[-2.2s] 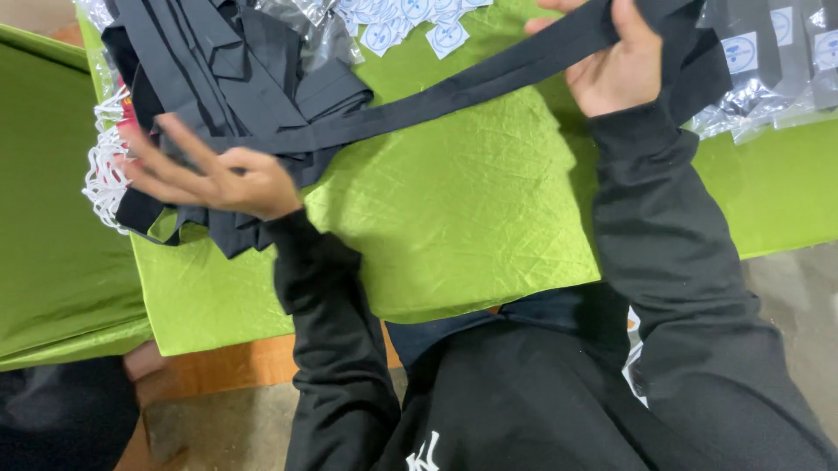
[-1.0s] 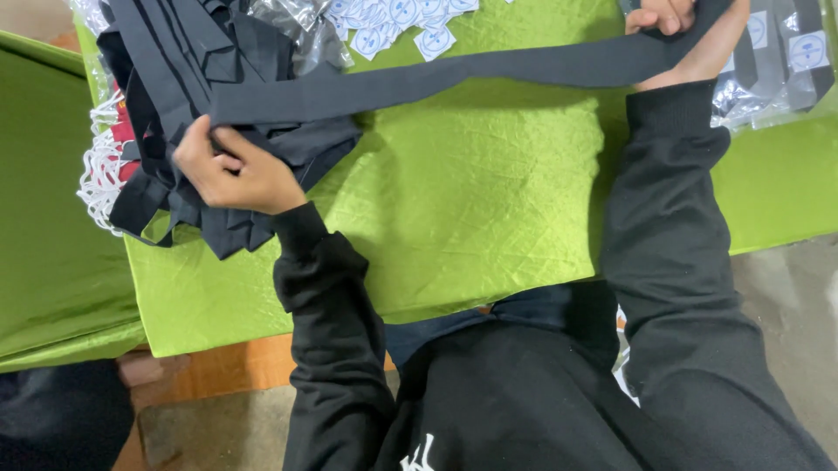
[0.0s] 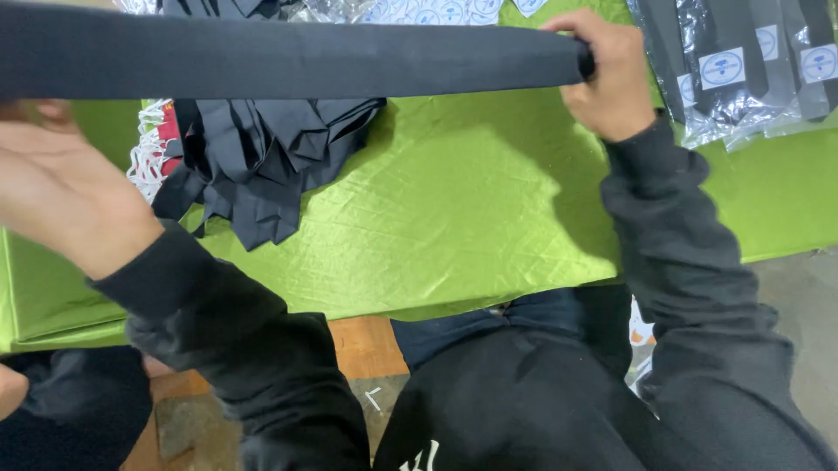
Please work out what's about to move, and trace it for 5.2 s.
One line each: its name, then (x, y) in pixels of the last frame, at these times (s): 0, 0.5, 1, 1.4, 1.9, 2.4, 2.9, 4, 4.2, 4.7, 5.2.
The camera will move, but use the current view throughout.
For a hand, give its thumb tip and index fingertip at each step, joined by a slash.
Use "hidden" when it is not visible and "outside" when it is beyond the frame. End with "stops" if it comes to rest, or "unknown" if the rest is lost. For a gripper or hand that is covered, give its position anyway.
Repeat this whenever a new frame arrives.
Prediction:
dark necktie: (301, 60) (455, 156) (451, 169) (444, 168) (448, 169) (441, 171) (434, 172) (424, 180) stops
left hand: outside (245, 202)/(259, 193) (262, 246)/(261, 247) (251, 241)/(243, 237) (260, 250)/(234, 235) (257, 250)/(244, 243) (502, 193)/(504, 163) (514, 148)/(518, 127) (500, 143)/(520, 124) (543, 171)/(546, 128) (557, 171)/(544, 120)
right hand: (559, 58)/(544, 37) (639, 106)/(619, 88) (625, 88)/(623, 58) (644, 32)/(651, 58) (636, 56)/(656, 31) (613, 68)/(632, 50) (601, 74)/(629, 34) (599, 87)/(588, 85) (602, 82)/(593, 82) (514, 163)/(492, 127) (557, 108)/(552, 66)

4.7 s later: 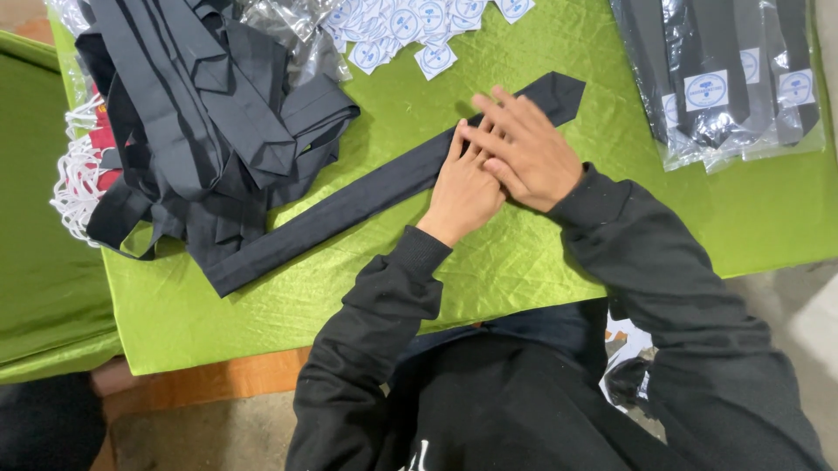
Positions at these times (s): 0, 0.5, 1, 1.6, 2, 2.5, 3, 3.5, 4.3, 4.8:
dark necktie: (399, 179) (397, 181) (403, 172) (394, 182) (408, 182) (413, 178) (413, 178) (407, 182) (426, 161) (462, 129)
left hand: (515, 170)/(518, 126) (529, 171)/(516, 118) (429, 204)/(401, 157) (244, 287)/(208, 277) (246, 297)/(220, 288) (459, 225)/(435, 183) (420, 214)/(386, 170) (264, 297)/(214, 285) (319, 272)/(315, 274) (392, 232)/(379, 201)
right hand: (486, 165)/(463, 125) (529, 107)/(525, 62) (514, 117)/(507, 75) (537, 101)/(570, 41) (579, 55)/(577, 26) (519, 102)/(511, 71) (511, 107)/(502, 69) (509, 108)/(501, 71) (341, 307)/(323, 265) (525, 82)/(522, 84)

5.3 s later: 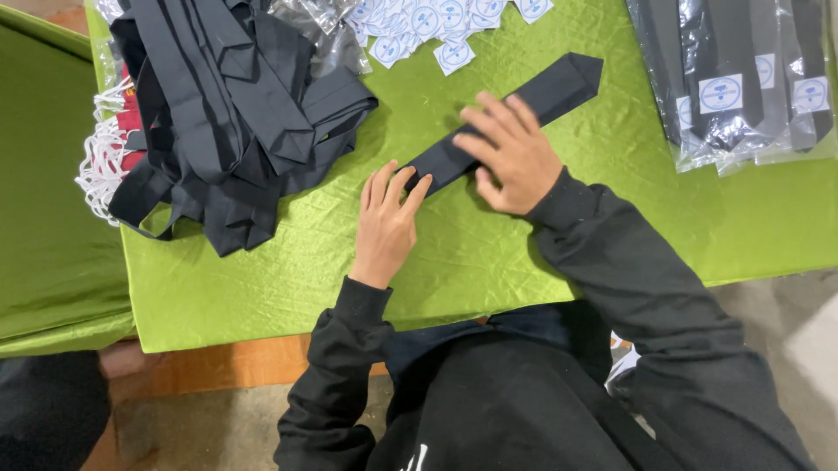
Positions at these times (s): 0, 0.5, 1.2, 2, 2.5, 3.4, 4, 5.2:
dark necktie: (504, 118) (449, 147) (498, 133) (493, 142) (498, 149) (515, 148) (509, 157) (514, 147)
left hand: (397, 201)/(426, 178) (348, 186)/(351, 170) (461, 266)/(454, 217) (469, 141)/(471, 120) (490, 140)/(473, 118) (495, 116)/(474, 79) (489, 107)/(471, 78) (532, 250)/(536, 241)
right hand: (480, 171)/(458, 136) (512, 117)/(506, 115) (518, 74)/(532, 27) (504, 94)/(532, 40) (519, 100)/(527, 63) (513, 96)/(542, 40) (500, 106)/(493, 87) (506, 59)/(504, 74)

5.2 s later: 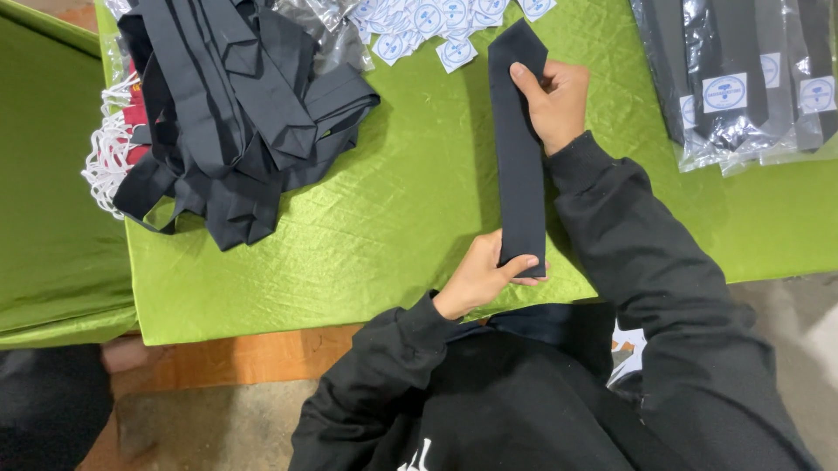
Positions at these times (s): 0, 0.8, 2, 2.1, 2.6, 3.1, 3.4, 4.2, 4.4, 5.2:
dark necktie: (520, 152) (501, 166) (504, 165) stops
white label with blue logo: (456, 52) (456, 52) (456, 52) (456, 52) (456, 52) (441, 43) (452, 56) (502, 69) (495, 69) (502, 73)
left hand: (535, 255)/(540, 246) (488, 234)/(475, 203) (514, 298)/(490, 242) (493, 261)/(482, 225) (454, 73)/(430, 54) (450, 65)/(443, 77) (453, 75)/(444, 80) (489, 80)/(476, 46) (483, 83)/(485, 59) (476, 76)/(474, 63)
right hand: (514, 64)/(512, 80) (491, 89)/(500, 50) (493, 84)/(510, 40) (495, 86)/(519, 34) (576, 30)/(564, 26) (570, 30)/(557, 37) (570, 27)/(557, 36) (514, 67)/(516, 56) (509, 72)/(509, 55) (517, 69)/(514, 62)

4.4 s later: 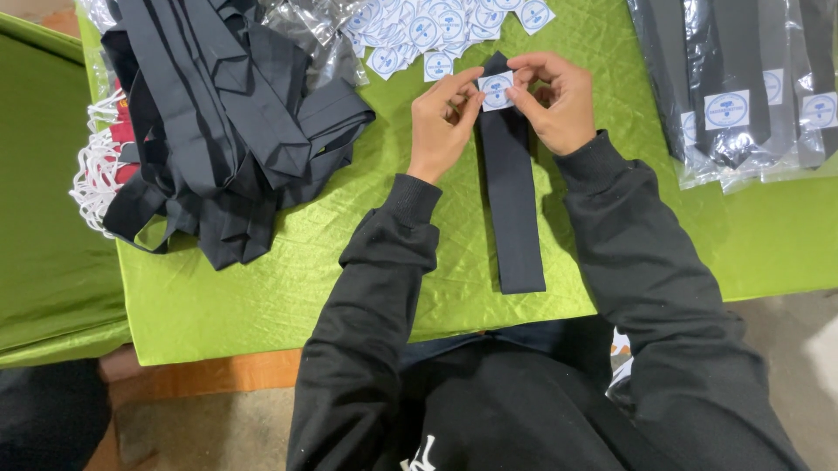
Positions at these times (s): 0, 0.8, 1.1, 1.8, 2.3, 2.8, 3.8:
left hand: (481, 95)/(484, 71) (475, 88)/(472, 74) (486, 96)/(486, 78) (494, 102)/(492, 106) (487, 98)/(493, 111) (472, 87)/(470, 110) (477, 98)/(475, 89)
right hand: (508, 83)/(508, 66) (517, 80)/(513, 73) (502, 95)/(501, 82) (506, 89)/(509, 76) (516, 80)/(512, 74) (520, 80)/(519, 77) (529, 76)/(523, 77)

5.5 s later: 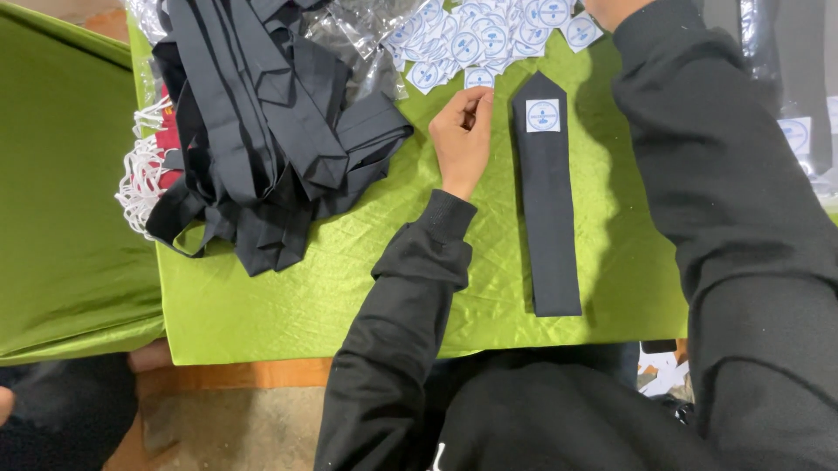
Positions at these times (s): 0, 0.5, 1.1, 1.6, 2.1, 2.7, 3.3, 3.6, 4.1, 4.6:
white label with blue logo: (542, 115) (542, 115) (542, 115) (542, 115) (552, 120) (542, 126) (531, 128) (525, 128) (529, 129) (539, 127)
clear plastic sleeve: hidden hidden (522, 50) (506, 52) (509, 48) (506, 57) (515, 84) (510, 82) (519, 78) (508, 86)
left hand: (487, 96)/(494, 96) (500, 95)/(509, 93) (496, 80)/(478, 50) (491, 81)/(460, 52) (486, 70)/(470, 52) (479, 76)/(461, 54) (504, 131)/(469, 100) (495, 128)/(474, 96) (503, 123)/(492, 97) (491, 123)/(483, 97)

